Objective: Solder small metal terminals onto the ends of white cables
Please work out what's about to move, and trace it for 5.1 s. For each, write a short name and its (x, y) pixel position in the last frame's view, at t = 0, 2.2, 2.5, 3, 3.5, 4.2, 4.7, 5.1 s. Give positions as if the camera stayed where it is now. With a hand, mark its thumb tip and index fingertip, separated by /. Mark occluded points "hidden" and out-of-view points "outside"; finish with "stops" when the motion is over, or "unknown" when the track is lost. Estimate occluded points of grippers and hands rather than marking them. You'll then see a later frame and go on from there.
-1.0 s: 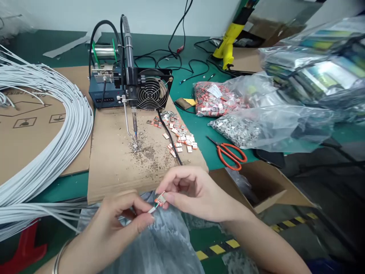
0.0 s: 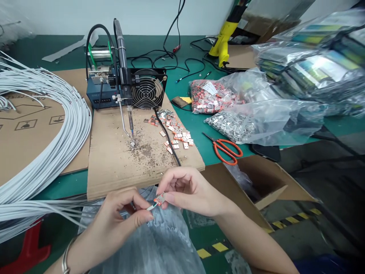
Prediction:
white cable: hidden (140, 201) (138, 234) (139, 221) (125, 238) (136, 223) (140, 218) (142, 212)
left hand: (153, 210)/(149, 218) (128, 219)/(137, 235) (125, 219)/(136, 201) (144, 221)/(141, 237) (136, 215)/(142, 229) (137, 217)/(137, 240) (142, 216)/(144, 231) (145, 213)/(147, 224)
right hand: (160, 198)/(159, 196) (178, 218)/(159, 190) (129, 230)/(133, 242) (139, 219)/(142, 220) (143, 200)/(142, 204) (135, 224)/(131, 229) (144, 222)/(139, 218) (142, 212)/(150, 220)

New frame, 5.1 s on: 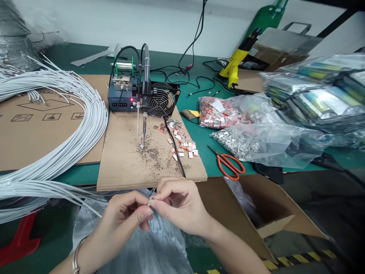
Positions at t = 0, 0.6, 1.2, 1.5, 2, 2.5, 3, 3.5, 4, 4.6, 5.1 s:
white cable: (149, 205) (147, 203) (133, 219) (143, 211) (151, 208) (125, 198) (116, 180) (117, 169) (119, 167) stops
metal USB terminal with orange insert: hidden hidden hidden hidden hidden hidden (182, 141) (147, 143) (149, 140) stops
left hand: (151, 206)/(150, 217) (150, 206)/(147, 220) (143, 200)/(143, 220) (145, 206)/(141, 228) (154, 208)/(154, 227) (130, 177)/(128, 184) (139, 148)/(140, 149) (141, 144)/(145, 149) (144, 144)/(148, 149) (142, 145)/(142, 148) (143, 143)/(143, 149)
right hand: (150, 203)/(156, 211) (149, 201)/(151, 201) (157, 188)/(158, 189) (144, 209)/(144, 212) (157, 202)/(163, 203) (191, 155)/(189, 155) (185, 141)/(182, 145) (146, 144)/(147, 142) (146, 140)/(148, 141) stops

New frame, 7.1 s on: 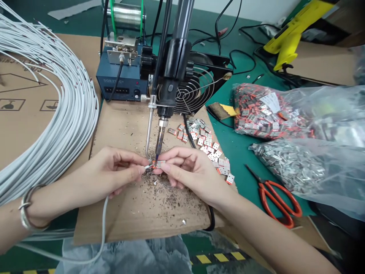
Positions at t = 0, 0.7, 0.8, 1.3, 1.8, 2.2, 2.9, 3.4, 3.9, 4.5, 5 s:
white cable: (104, 222) (103, 224) (103, 225) (88, 233) outside outside outside outside outside outside outside
metal USB terminal with orange insert: (159, 164) (158, 165) (159, 164) (164, 185) (163, 193) (171, 189) (184, 172) (184, 172) hidden hidden hidden
dirty brown cleaning sponge: (218, 111) (218, 111) (218, 111) (218, 111) (218, 111) (218, 111) (220, 107) (209, 126) (165, 169) (171, 170) (168, 158)
left hand: (147, 171)/(147, 170) (147, 171)/(147, 172) (148, 171)/(146, 174) (128, 174)/(125, 176) (124, 205)/(120, 206) (120, 224)/(119, 224) unknown
right hand: (158, 164)/(158, 164) (157, 165)/(157, 163) (157, 166)/(157, 164) (165, 186)/(169, 188) (161, 203)/(164, 194) (176, 200)/(171, 192) (227, 95)/(231, 100) (213, 121)/(211, 130) (163, 170)/(185, 180) (167, 174)/(165, 176) (166, 164)/(171, 175)

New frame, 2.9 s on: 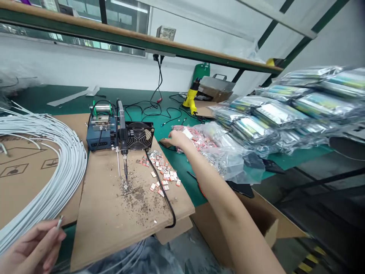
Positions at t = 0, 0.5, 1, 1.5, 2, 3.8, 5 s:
white cable: outside outside outside outside outside hidden (101, 224)
metal USB terminal with orange insert: (153, 186) (153, 186) hidden hidden hidden (154, 189) (133, 184)
dirty brown cleaning sponge: (166, 142) (158, 154) (138, 187) (142, 187) (140, 180) (167, 146) (167, 146)
right hand: (165, 137)/(168, 139) (156, 151)/(158, 156) (133, 183)/(146, 185) (135, 184)/(136, 187) (135, 179)/(140, 186) (154, 188)/(154, 188) (129, 182)/(131, 182)

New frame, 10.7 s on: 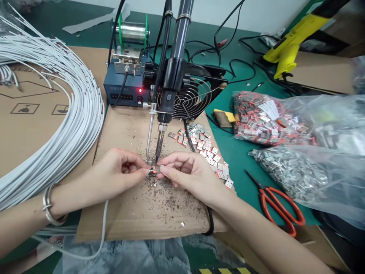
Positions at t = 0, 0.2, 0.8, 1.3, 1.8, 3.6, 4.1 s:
left hand: (150, 173)/(150, 180) (150, 174)/(151, 181) (151, 173)/(152, 181) (156, 167)/(156, 173) (152, 176)/(151, 185) (26, 175)/(33, 169) unknown
right hand: (156, 168)/(156, 167) (157, 168)/(157, 167) (158, 171)/(158, 168) (156, 173)/(158, 168) (155, 177)/(158, 173) unknown

